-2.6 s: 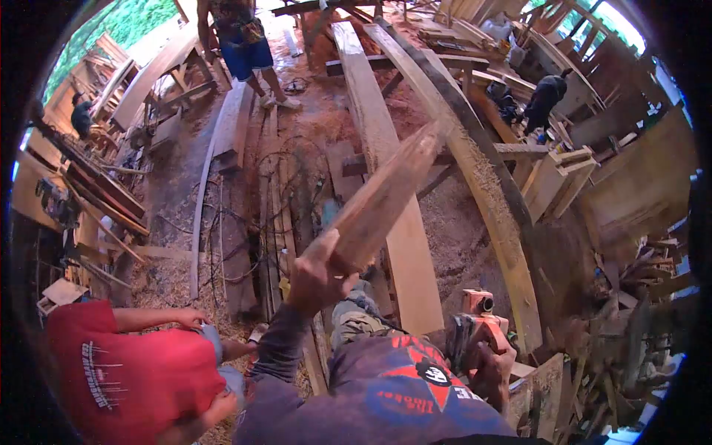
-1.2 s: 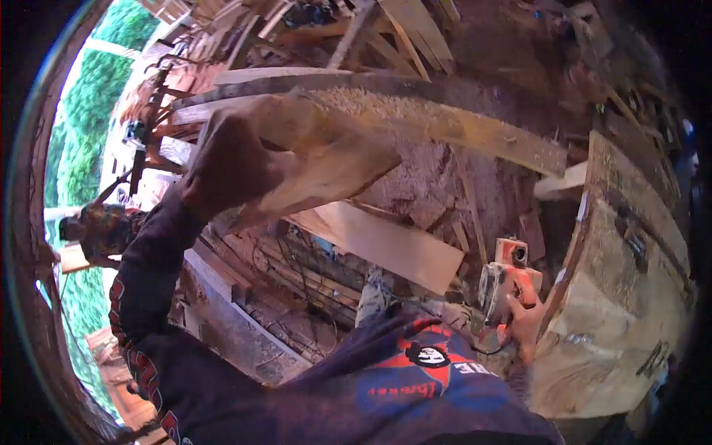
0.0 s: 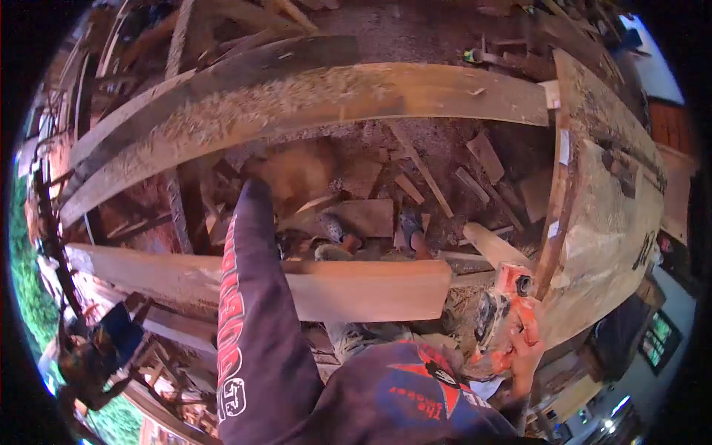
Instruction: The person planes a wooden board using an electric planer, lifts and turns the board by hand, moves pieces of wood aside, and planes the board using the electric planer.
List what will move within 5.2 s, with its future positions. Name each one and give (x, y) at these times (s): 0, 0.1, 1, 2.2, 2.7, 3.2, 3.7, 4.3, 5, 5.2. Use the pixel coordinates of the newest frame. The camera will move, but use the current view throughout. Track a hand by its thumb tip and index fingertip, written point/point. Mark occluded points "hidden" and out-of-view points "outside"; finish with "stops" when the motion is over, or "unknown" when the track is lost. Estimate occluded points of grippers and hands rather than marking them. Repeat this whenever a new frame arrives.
orange electric planer: (507, 317) (507, 316) (495, 364) (402, 352) (360, 340) (364, 321) (365, 366) (366, 370) (366, 349) (358, 325)
short wooden block: (294, 178) (291, 183) (284, 211) stops
left hand: (289, 162)/(275, 158) (285, 165)/(271, 162) (352, 362)/(339, 358) (395, 325)/(377, 323) (388, 340)/(388, 338) (411, 317)/(401, 310) (415, 318)/(407, 312) (263, 419)/(232, 412) unknown
right hand: (512, 333)/(519, 316) (512, 333)/(520, 315) (508, 376)/(504, 356) (410, 365)/(400, 339) (374, 351)/(366, 330) (373, 329)/(355, 316) (379, 373)/(364, 359) (382, 379)/(376, 366) (375, 361)/(369, 338) (364, 337)/(360, 314)

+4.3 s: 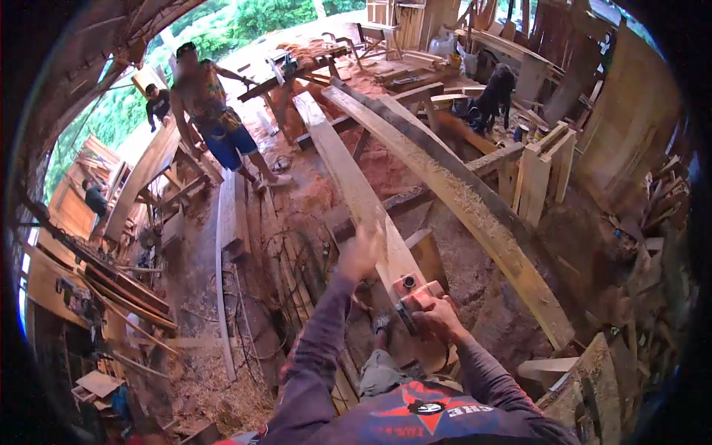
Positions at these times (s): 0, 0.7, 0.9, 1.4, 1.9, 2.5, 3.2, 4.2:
orange electric planer: (417, 301) (419, 304) (417, 303) (419, 301) (423, 301) (419, 301) (417, 302) (438, 308)
left hand: (378, 240)/(362, 222) (421, 70)/(407, 54) (428, 67)/(415, 49) (440, 64)/(426, 52) (437, 66)/(425, 57) (430, 177)/(434, 165) (380, 376)/(374, 376) (460, 334)/(456, 324)

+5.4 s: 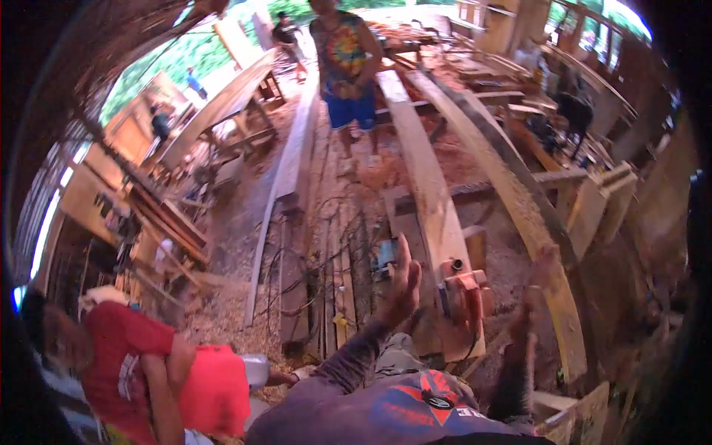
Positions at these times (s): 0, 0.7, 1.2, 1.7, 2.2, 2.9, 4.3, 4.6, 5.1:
orange electric planer: (462, 293) (455, 285) (458, 280) (459, 278) (463, 283) (464, 286) (460, 288) stops
left hand: (415, 265)/(401, 240) (388, 306)/(385, 307) (428, 364)/(424, 358) (417, 362)/(418, 354) (384, 348)/(383, 343) (380, 363)/(374, 361) (385, 366)/(377, 364) (385, 367)/(377, 365) (396, 362)/(394, 359)
right hand: (514, 269)/(535, 251) (457, 291)/(474, 271) (459, 290)/(470, 287) (459, 285)/(465, 287) (458, 284)/(462, 289) (460, 286)/(464, 291) (458, 289)/(465, 289) (458, 288)/(465, 289) (457, 291)/(457, 288)

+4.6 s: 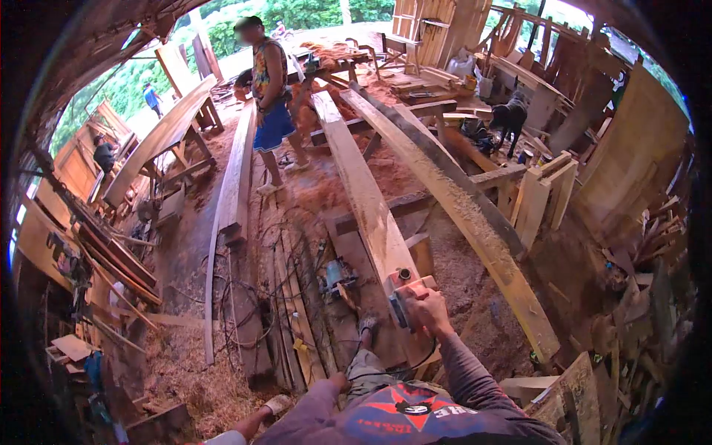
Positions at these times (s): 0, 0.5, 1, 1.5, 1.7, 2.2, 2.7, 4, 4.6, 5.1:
orange electric planer: (411, 294) (409, 296) (406, 296) (406, 300) (405, 299) (407, 301) (406, 299) (412, 300) (410, 296) (378, 200)
left hand: (354, 384)/(345, 384) (363, 378)/(361, 376) (362, 370)/(362, 370) (360, 375)/(360, 373) (359, 374)/(360, 370) (359, 371)/(362, 365) (360, 375)/(360, 375) (357, 377)/(357, 373) (354, 371)/(354, 365) (353, 306)/(347, 302)
right hand: (409, 297)/(417, 296) (408, 299)/(408, 297) (411, 301)/(410, 296) (408, 305)/(407, 298) (408, 302)/(407, 296) (404, 301)/(404, 296) (410, 302)/(410, 297) (414, 308)/(418, 301) (411, 304)/(415, 302) (379, 190)/(378, 192)

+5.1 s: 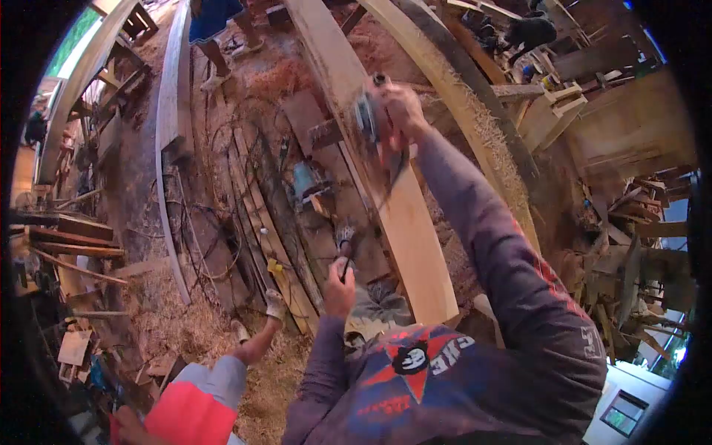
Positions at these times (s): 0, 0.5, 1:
orange electric planer: (380, 113) (444, 271) (435, 227)
left hand: (351, 271)/(342, 261) (347, 319)/(348, 304) (353, 302)/(350, 290)
right hand: (384, 100)/(381, 101) (447, 285)/(447, 266) (441, 243)/(440, 230)

